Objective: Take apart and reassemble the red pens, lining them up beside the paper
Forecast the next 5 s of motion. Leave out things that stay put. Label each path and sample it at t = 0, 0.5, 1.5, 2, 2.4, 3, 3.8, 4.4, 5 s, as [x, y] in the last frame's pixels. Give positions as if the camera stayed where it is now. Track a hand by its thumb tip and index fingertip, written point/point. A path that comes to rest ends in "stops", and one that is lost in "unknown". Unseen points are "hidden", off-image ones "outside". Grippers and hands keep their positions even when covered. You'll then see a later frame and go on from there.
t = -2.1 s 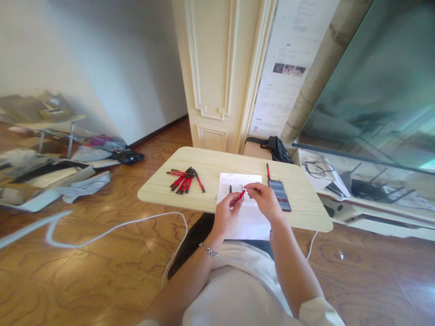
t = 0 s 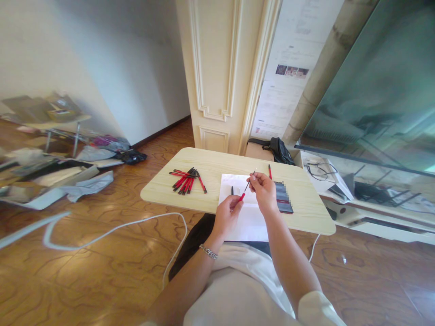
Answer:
black pen grip tip: [232, 190] [232, 190] [232, 190] [232, 190] [232, 190] [232, 190] [248, 175] [247, 176] [242, 187]
thin pen refill: [249, 182] [244, 185] [240, 185] [245, 186] [246, 186] [238, 185] [241, 185] [243, 186] hidden
right hand: [252, 176]/[251, 176] [244, 187]/[242, 190] [243, 184]/[241, 185] [254, 171]/[252, 171] [251, 174]/[249, 173] [240, 187]/[239, 183] [252, 169]/[249, 168] [250, 170]/[249, 168] [244, 184]/[243, 182]

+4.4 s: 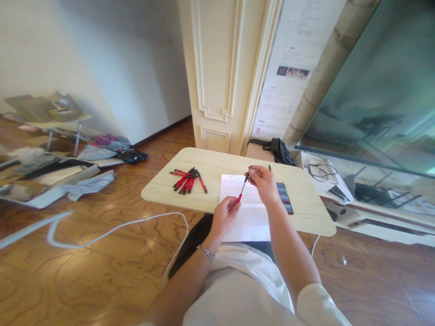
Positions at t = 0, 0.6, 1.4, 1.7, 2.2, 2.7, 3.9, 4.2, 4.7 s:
red pen: [237, 201] [240, 197] [242, 206] [242, 205] [242, 205] [242, 207] stops
black pen grip tip: [247, 177] [243, 187] hidden hidden hidden hidden hidden hidden hidden
left hand: [241, 204]/[240, 201] [242, 204]/[242, 202] [244, 207]/[246, 209] [246, 207]/[241, 206] [247, 207]/[248, 205] [247, 208]/[245, 207] [249, 211]/[246, 210] stops
right hand: [251, 171]/[250, 169] [244, 184]/[243, 182] [248, 188]/[245, 188] [244, 189]/[243, 188] [252, 184]/[244, 185] [245, 189]/[247, 193] [246, 190]/[248, 195] [252, 188]/[245, 190] [249, 189]/[243, 191]

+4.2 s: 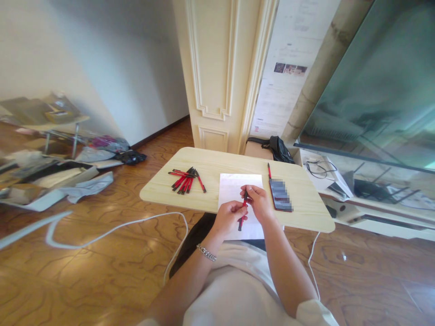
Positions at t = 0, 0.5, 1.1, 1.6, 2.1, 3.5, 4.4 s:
red pen: [243, 208] [243, 208] [244, 204] [246, 191] [261, 186] [248, 179] [245, 179]
left hand: [248, 208]/[248, 208] [248, 208]/[248, 208] [248, 204]/[248, 204] [249, 194]/[251, 191] [229, 190]/[231, 186] [232, 196]/[233, 191] [232, 196]/[232, 190]
right hand: [250, 187]/[243, 189] [247, 187]/[241, 190] [250, 188]/[242, 189] [257, 191]/[255, 190] [275, 173]/[266, 182] [240, 179]/[240, 182] [238, 182]/[238, 184]

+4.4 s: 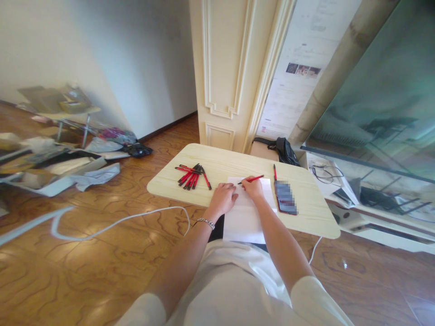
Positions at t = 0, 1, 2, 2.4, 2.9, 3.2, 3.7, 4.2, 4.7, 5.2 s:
red pen: [251, 179] [269, 183] [257, 189] [267, 180] [271, 176] [273, 175] stops
left hand: [237, 195]/[238, 190] [236, 192]/[237, 188] [255, 182]/[256, 185] [258, 182]/[258, 183] [245, 189]/[245, 186] [244, 189]/[244, 187] [244, 190]/[244, 188] [237, 189]/[238, 187] [185, 171]/[188, 171] [186, 172]/[189, 173]
right hand: [244, 182]/[243, 184] [281, 173]/[270, 178] [261, 195]/[259, 191] [268, 184]/[267, 182] unknown

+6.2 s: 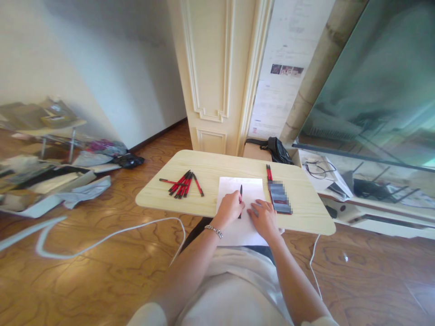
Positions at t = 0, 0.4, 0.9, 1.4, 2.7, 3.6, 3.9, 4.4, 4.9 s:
red pen: [241, 201] [241, 203] [240, 203] [241, 204] [238, 200] [239, 211] stops
left hand: [241, 204]/[242, 202] [245, 204]/[243, 205] [230, 198]/[229, 202] [228, 199]/[227, 204] [244, 200]/[242, 204] [243, 202]/[246, 209] stops
right hand: [251, 210]/[251, 204] [251, 210]/[251, 204] [256, 206]/[252, 203] [238, 192]/[245, 195] [243, 183]/[238, 191] [244, 186]/[241, 190] [246, 185]/[239, 187] [245, 188]/[238, 190] [244, 189]/[239, 192]

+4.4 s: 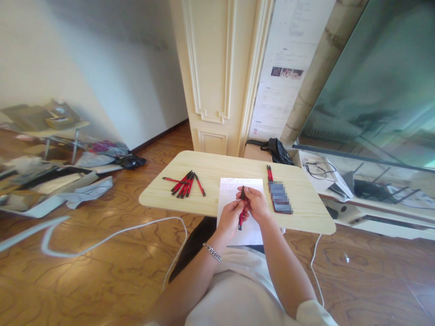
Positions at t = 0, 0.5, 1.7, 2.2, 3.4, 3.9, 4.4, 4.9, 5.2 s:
red pen: [241, 209] [241, 210] [240, 211] [240, 212] [232, 218] [236, 218] [235, 220] stops
black pen grip tip: hidden hidden hidden [242, 196] [233, 191] stops
thin pen refill: hidden hidden hidden hidden hidden [236, 198] [237, 198] [238, 197] [246, 188]
left hand: [245, 202]/[247, 208] [243, 202]/[246, 208] [244, 203]/[246, 208] [244, 204]/[246, 206] [234, 204]/[237, 202] [239, 203]/[241, 202] [238, 205]/[240, 204] stops
right hand: [247, 188]/[240, 190] [246, 189]/[240, 191] [245, 189]/[240, 191] [243, 191]/[240, 191] [232, 190]/[234, 191] [237, 191]/[236, 195] [239, 192]/[241, 195] [239, 198]/[238, 202] [247, 185]/[245, 188]

